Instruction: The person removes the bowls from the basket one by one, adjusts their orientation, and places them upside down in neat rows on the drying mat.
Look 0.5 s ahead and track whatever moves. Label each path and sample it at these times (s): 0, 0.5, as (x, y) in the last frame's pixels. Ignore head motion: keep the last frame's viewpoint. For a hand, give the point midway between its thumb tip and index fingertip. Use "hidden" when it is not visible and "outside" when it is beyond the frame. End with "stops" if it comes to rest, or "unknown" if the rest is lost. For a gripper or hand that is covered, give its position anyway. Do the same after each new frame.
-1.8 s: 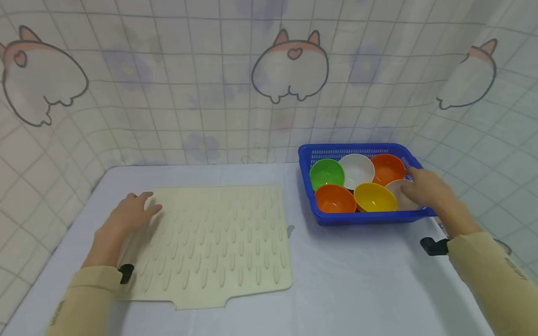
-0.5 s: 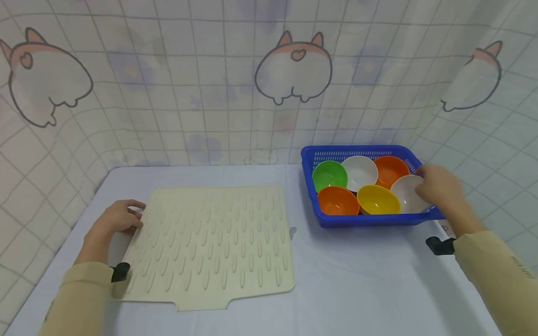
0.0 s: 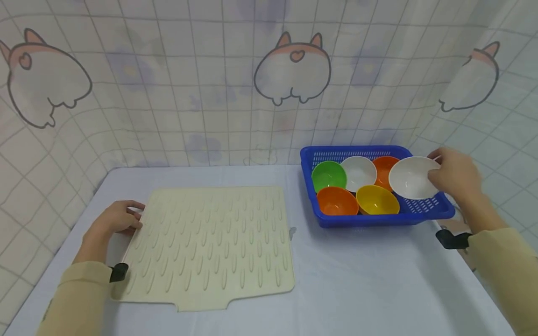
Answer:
white bowl: (414, 178) (379, 170)
right hand: (424, 166) (390, 162)

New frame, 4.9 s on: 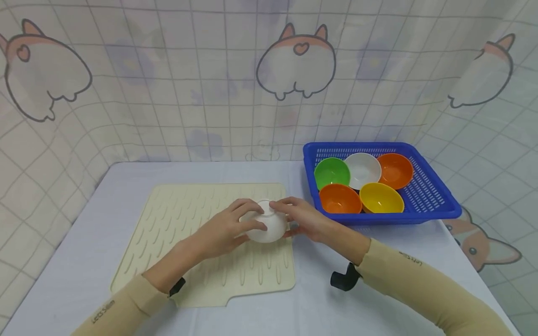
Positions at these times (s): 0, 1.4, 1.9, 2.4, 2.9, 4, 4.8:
white bowl: (265, 222) (256, 216) (247, 211) (223, 204) (197, 196) (174, 199) (176, 200)
left hand: (257, 231) (252, 215) (243, 210) (219, 203) (197, 196) (172, 200) (171, 197)
right hand: (273, 203) (263, 211) (251, 210) (230, 205) (207, 197) (189, 198) (230, 210)

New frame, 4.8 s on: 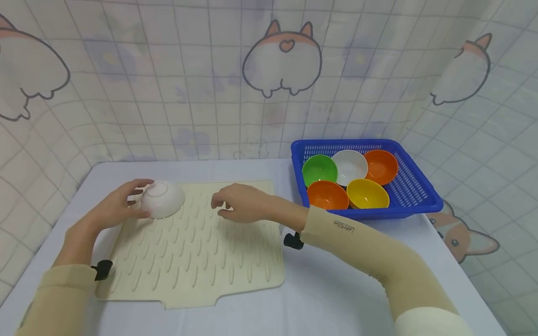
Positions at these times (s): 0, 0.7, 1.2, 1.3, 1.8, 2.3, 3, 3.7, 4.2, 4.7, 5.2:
yellow bowl: (367, 195) (367, 195) (367, 195) (367, 195) (367, 195) (367, 195) (370, 194) (368, 176) (351, 170) (318, 172) (288, 188)
left hand: (157, 197) (140, 203) (132, 211) (132, 213) (128, 217) stops
right hand: (218, 209) (280, 184) (332, 170) (341, 170) (367, 178) (371, 187) (377, 185) (378, 171) (360, 166) (331, 166) (304, 180)

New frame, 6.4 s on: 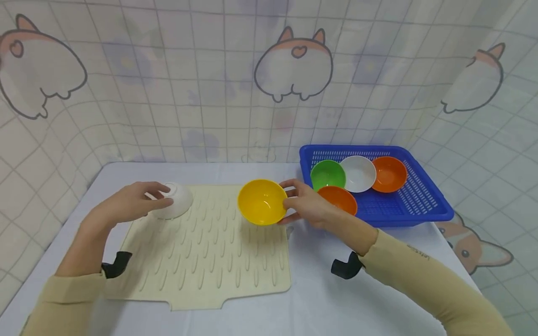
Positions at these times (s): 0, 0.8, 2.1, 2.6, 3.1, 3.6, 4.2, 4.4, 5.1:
yellow bowl: (262, 203) (257, 209) (254, 210) (253, 213) (254, 212) (255, 215) (256, 218) (258, 221) (260, 223)
left hand: (175, 196) (237, 193) (240, 197) (240, 203) (245, 215) (248, 224) (251, 228) (251, 230) (257, 236)
right hand: (279, 195) (273, 201) (270, 195) (271, 197) (270, 198) (268, 200) (265, 203) (265, 205) (268, 207)

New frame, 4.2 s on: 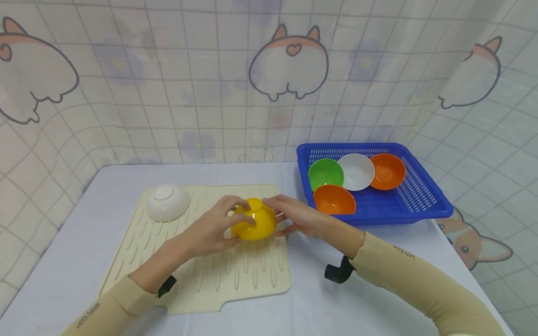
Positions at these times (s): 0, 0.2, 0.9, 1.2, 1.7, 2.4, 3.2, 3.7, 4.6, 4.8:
yellow bowl: (254, 219) (255, 222) (257, 224) (257, 224) (254, 222) (250, 218) (237, 209) (224, 200) (211, 201) (210, 202)
left hand: (249, 229) (249, 232) (255, 237) (256, 227) (254, 223) (249, 219) (234, 211) (221, 203) (210, 200) (209, 202)
right hand: (263, 203) (263, 205) (266, 207) (266, 207) (264, 205) (261, 209) (244, 207) (231, 200) (218, 198) (217, 200)

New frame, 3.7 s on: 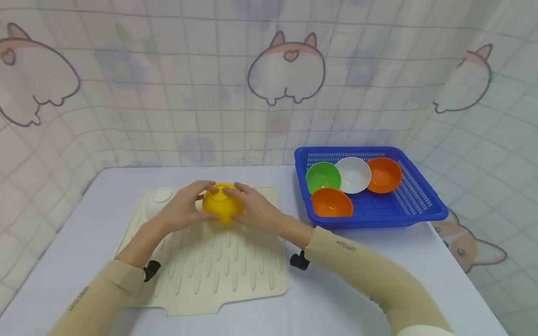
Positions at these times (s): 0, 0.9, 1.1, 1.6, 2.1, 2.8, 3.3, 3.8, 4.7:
yellow bowl: (223, 203) (210, 203) stops
left hand: (220, 205) (209, 203) (208, 204) (208, 205) (209, 206) (205, 197) (183, 190) (161, 189) (142, 209)
right hand: (229, 203) (217, 201) (216, 203) (218, 202) (225, 194) (239, 180) (272, 168) (311, 172) (342, 190)

